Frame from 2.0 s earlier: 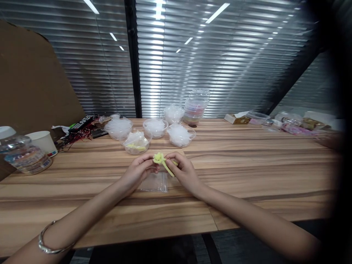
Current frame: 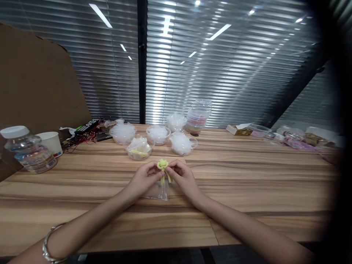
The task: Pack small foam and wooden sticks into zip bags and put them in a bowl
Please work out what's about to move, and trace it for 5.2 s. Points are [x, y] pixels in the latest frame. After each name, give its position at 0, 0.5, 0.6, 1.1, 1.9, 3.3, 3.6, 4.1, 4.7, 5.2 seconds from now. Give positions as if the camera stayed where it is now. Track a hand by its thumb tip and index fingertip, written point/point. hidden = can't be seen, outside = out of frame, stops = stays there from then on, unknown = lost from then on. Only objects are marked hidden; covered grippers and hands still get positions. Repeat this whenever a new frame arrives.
yellow knotted foam stick: [163, 168] [162, 169] [163, 169] [183, 152] [167, 171] [155, 179] [155, 178] [157, 180] [156, 177] [160, 179]
small clear zip bag: [157, 191] [157, 191] [157, 191] [161, 190] [156, 173] [158, 179] [158, 179] [160, 180] [159, 177] [162, 178]
left hand: [166, 173]/[166, 166] [164, 173]/[158, 172] [165, 174]/[159, 173] [167, 206]/[171, 169] [165, 183]/[163, 156] [166, 186]/[165, 159] [167, 188]/[166, 160] [165, 185]/[168, 164] [162, 170]/[163, 162] [163, 173]/[165, 177]
right hand: [167, 169]/[166, 169] [165, 173]/[166, 172] [164, 174]/[164, 173] [184, 154]/[182, 156] [175, 170]/[171, 172] [168, 176]/[165, 175] [168, 175]/[166, 173] [169, 173]/[168, 170] [165, 173]/[168, 172] [170, 169]/[167, 172]

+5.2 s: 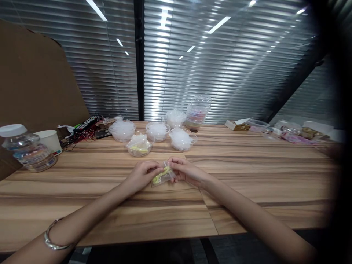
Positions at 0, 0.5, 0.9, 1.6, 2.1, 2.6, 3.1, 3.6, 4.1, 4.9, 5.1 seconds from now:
yellow knotted foam stick: [161, 175] [166, 179] [158, 168] [164, 170] [158, 170] [157, 166] [161, 172] [161, 179] [160, 186] [160, 192] [161, 194]
small clear zip bag: [162, 174] [167, 176] [159, 166] [163, 168] [160, 168] [158, 165] [162, 172] [164, 177] [165, 182] [168, 186] [168, 187]
left hand: [164, 169]/[166, 172] [166, 174]/[170, 173] [160, 162]/[162, 159] [163, 164]/[166, 162] [159, 159]/[165, 163] [157, 157]/[164, 157] [160, 162]/[169, 166] [165, 167]/[172, 170] [166, 171]/[174, 170] [170, 180]/[174, 185] [171, 179]/[175, 182]
right hand: [170, 164]/[167, 167] [167, 178]/[169, 173] [169, 167]/[167, 156] [171, 162]/[170, 157] [168, 167]/[170, 166] [167, 171]/[162, 162] [168, 168]/[163, 165] [172, 168]/[166, 169] [167, 174]/[165, 178] [167, 177]/[174, 172] [168, 177]/[171, 171]

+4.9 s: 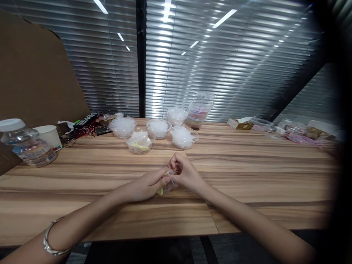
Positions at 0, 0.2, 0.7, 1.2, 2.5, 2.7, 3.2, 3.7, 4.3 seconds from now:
yellow knotted foam stick: [161, 190] [162, 192] [162, 178] [158, 179] [156, 184] [154, 177] [163, 179] [166, 181] [168, 184]
small clear zip bag: [169, 184] [169, 185] [169, 176] [166, 177] [159, 181] [156, 173] [163, 175] [165, 177] [168, 180]
left hand: [171, 178]/[175, 183] [172, 178]/[177, 180] [171, 170]/[167, 172] [166, 174]/[166, 171] [166, 167]/[163, 168] [160, 160]/[158, 161] [159, 164]/[157, 166] [160, 168]/[159, 168] [164, 167]/[164, 171]
right hand: [168, 175]/[175, 170] [169, 175]/[173, 169] [168, 170]/[175, 169] [167, 169]/[172, 169] [165, 172]/[163, 171] [166, 168]/[165, 169] [169, 164]/[171, 167] [168, 165]/[168, 168] [166, 168]/[166, 173]

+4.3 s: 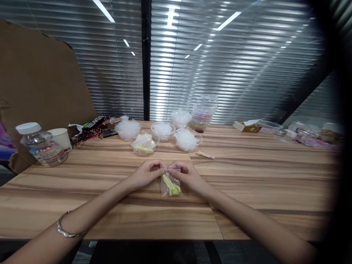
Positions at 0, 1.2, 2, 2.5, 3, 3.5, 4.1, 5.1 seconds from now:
yellow knotted foam stick: [172, 186] [168, 174] hidden hidden hidden hidden hidden hidden
small clear zip bag: [171, 183] [167, 171] hidden hidden hidden hidden hidden hidden
clear plastic bowl of packed bags: [145, 145] [145, 145] [145, 143] [154, 147] [156, 152] [154, 145] [152, 147] [150, 148]
left hand: [168, 169]/[167, 173] [164, 164]/[165, 161] [140, 146]/[141, 146] [144, 157]/[152, 146] [148, 162]/[160, 155] [146, 156]/[154, 151] [149, 153]/[154, 145] [133, 148]/[143, 139]
right hand: [170, 170]/[170, 176] [173, 161]/[170, 166] [172, 166]/[169, 165] [177, 159]/[174, 156] [162, 146]/[155, 141] [166, 131]/[167, 129] [165, 138]/[162, 133] [162, 142]/[158, 133]

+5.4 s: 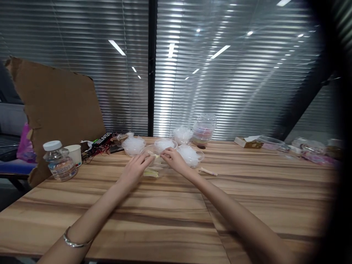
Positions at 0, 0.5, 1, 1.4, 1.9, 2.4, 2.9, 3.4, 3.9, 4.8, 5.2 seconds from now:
left hand: [142, 166]/[155, 157] [148, 165]/[157, 162] [148, 163]/[155, 164] [147, 164]/[154, 162] [144, 164]/[150, 154] [143, 165]/[148, 153] [153, 165]/[152, 157] [156, 169]/[156, 165] [153, 167]/[154, 163] [149, 161]/[151, 158] [149, 160]/[149, 151]
right hand: [163, 155]/[161, 156] [159, 157]/[156, 154] [162, 149]/[159, 149] [159, 158]/[154, 158] [151, 159]/[150, 158] [150, 156]/[148, 157] [159, 153]/[157, 156] [158, 162]/[155, 159] [158, 150]/[155, 150] [152, 154]/[146, 153] [150, 150]/[147, 151]

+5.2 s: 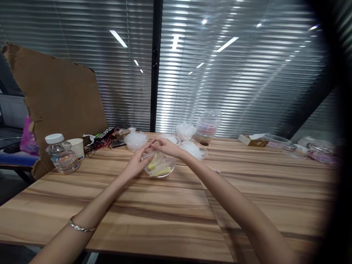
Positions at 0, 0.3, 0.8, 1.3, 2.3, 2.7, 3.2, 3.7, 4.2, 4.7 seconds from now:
clear plastic bowl of packed bags: [159, 164] [160, 164] [158, 164] [158, 165] [158, 155] stops
beige stick bundle: [217, 171] [217, 171] [217, 171] [217, 171] [209, 165] [213, 160] [213, 161] [217, 175] [189, 172] [176, 197]
small clear zip bag: hidden hidden hidden hidden hidden hidden [170, 135] [170, 166] [179, 174] [176, 179]
left hand: [152, 156]/[152, 147] [152, 156]/[151, 155] [150, 154]/[148, 156] [154, 160]/[153, 148] [148, 154]/[155, 144] [166, 141]/[168, 139] [170, 128]/[168, 127] [170, 164]/[165, 166] [173, 173]/[172, 169] [175, 185]/[180, 176]
right hand: [153, 145]/[150, 146] [158, 149]/[153, 148] [167, 161]/[158, 157] [162, 154]/[159, 152] [208, 168]/[206, 170] [209, 164]/[206, 166] [208, 165]/[204, 163] [172, 185]/[176, 159] [176, 182]/[176, 163] [175, 192]/[165, 187]

